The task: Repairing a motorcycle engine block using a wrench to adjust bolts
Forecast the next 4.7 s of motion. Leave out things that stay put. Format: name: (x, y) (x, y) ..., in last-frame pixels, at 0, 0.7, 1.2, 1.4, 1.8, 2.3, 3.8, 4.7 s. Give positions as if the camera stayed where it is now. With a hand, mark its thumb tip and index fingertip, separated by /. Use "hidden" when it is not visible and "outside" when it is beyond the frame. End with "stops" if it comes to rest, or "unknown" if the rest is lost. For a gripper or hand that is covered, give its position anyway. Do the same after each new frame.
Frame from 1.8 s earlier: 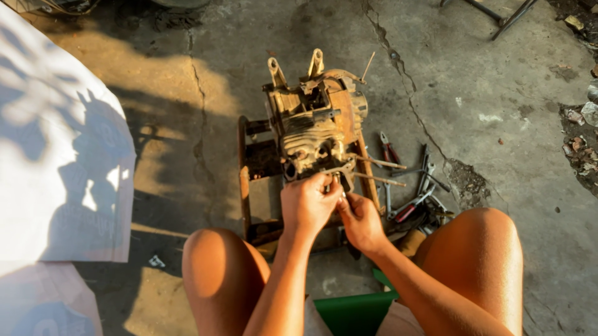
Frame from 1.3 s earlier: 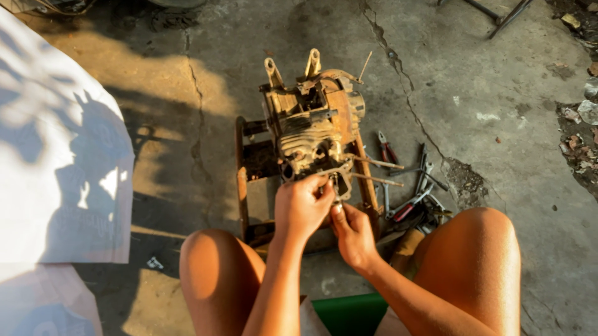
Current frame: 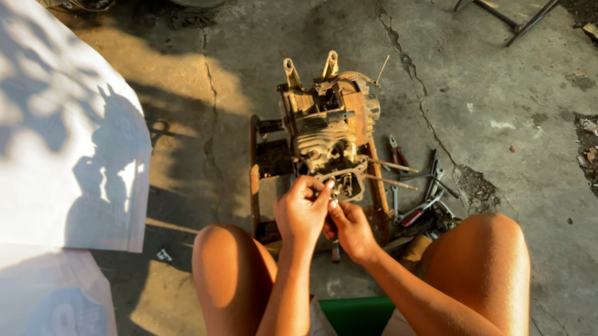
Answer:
right hand: (331, 202)/(325, 217) (328, 200)/(326, 223) (327, 200)/(327, 224) (326, 200)/(327, 223) (328, 202)/(328, 222) (325, 202)/(326, 225) (327, 202)/(338, 217) (335, 218)/(343, 237)

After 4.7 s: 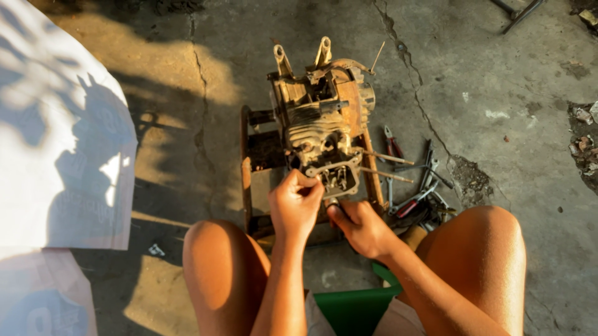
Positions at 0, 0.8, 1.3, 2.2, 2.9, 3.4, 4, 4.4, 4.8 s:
silver socket wrench: (335, 207) (363, 186) (353, 190) (374, 180) (371, 169) (324, 172) (312, 168) (296, 165) (304, 164)
left hand: (318, 184)/(316, 186) (334, 176)/(332, 175) (334, 174)/(335, 174) (344, 186)/(342, 194) (355, 195)/(353, 182) (330, 175)/(316, 195) (330, 172)/(312, 191) (320, 170)/(303, 193) (323, 172)/(304, 194)
right hand: (330, 211)/(338, 231) (347, 188)/(345, 193) (343, 198)/(339, 186) (376, 191)/(373, 180) (374, 158)/(375, 154) (357, 108)/(342, 88) (363, 144)/(354, 135) (362, 94)/(366, 88) (364, 102)/(365, 87)

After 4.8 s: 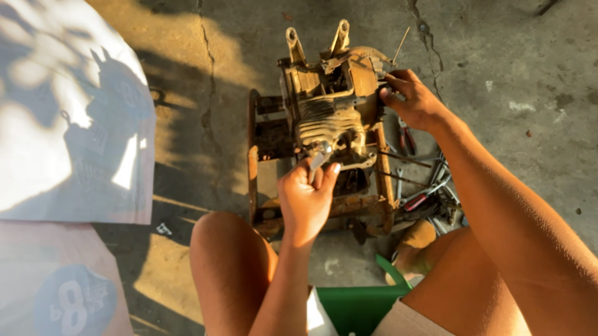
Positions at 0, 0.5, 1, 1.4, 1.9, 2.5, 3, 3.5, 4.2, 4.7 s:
right hand: (383, 93)/(385, 77) (400, 95)/(397, 90) (382, 83)/(377, 65) (389, 115)/(380, 109) (395, 99)/(391, 67) (393, 77)/(384, 72) (393, 140)/(391, 135) (392, 128)/(391, 126) (377, 115)/(378, 101) (369, 128)/(380, 86)

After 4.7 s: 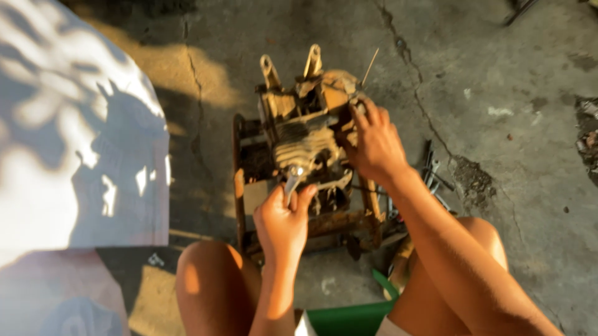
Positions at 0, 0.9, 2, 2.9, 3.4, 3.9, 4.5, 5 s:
rusty finned flywheel: (345, 103) (346, 114) (342, 108) (341, 113) (342, 113) (343, 116) (340, 111) (346, 109)
right hand: (345, 146)/(351, 106) (346, 161)/(352, 140) (337, 122)/(344, 89) (340, 145)/(344, 114) (340, 144)/(348, 108) (343, 165)/(347, 157) (336, 129)/(340, 96) (346, 156)/(356, 156)

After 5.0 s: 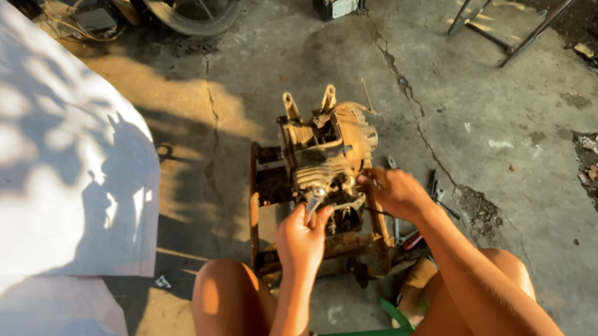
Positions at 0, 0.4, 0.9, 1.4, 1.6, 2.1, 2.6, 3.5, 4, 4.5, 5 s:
silver socket wrench: (313, 203) (311, 205) (316, 211) (316, 209) (316, 210) (316, 211) (317, 211) (318, 211) (319, 212) (322, 215) (319, 218)
left hand: (328, 212)/(311, 232) (326, 213)/(311, 231) (325, 222)/(316, 226) (326, 220)/(318, 220) (326, 221)/(315, 229) (325, 220)/(318, 222) (321, 224)/(314, 230) (331, 220)/(318, 228) (327, 222)/(315, 227) (331, 222)/(315, 232) (326, 224)/(314, 232)
right hand: (362, 182)/(371, 182) (355, 146)/(364, 118) (355, 163)/(364, 129) (364, 181)/(365, 159) (372, 160)/(378, 133) (360, 149)/(366, 124) (353, 148)/(363, 122) (365, 154)/(371, 142) (355, 118)/(361, 107) (345, 115)/(346, 108) (370, 178)/(367, 159)

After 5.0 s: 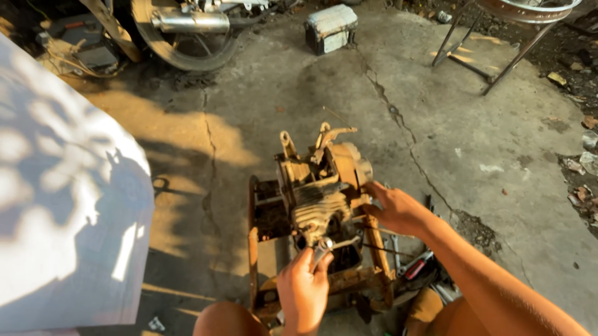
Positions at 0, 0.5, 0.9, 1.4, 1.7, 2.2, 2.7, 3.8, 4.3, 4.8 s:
silver socket wrench: (320, 253) (317, 254) (316, 255) (317, 256) (318, 257) (319, 256) (319, 264) (307, 262) (307, 260) (310, 258)
left hand: (327, 259)/(315, 268) (325, 260)/(321, 267) (331, 258)/(322, 265) (320, 263)/(322, 270) (325, 260)/(325, 263) (321, 271)/(323, 276) (329, 256)/(321, 254) (321, 255)/(324, 251) (322, 253)/(323, 249) (322, 251)/(323, 246)
right hand: (369, 209)/(365, 189) (354, 160)/(357, 143) (350, 155)/(358, 151) (350, 157)/(355, 152) (350, 157)/(356, 152) (351, 156)/(356, 150) (371, 180)/(368, 177) (365, 176)/(362, 180) (366, 189)/(364, 180) (365, 191)/(363, 180)

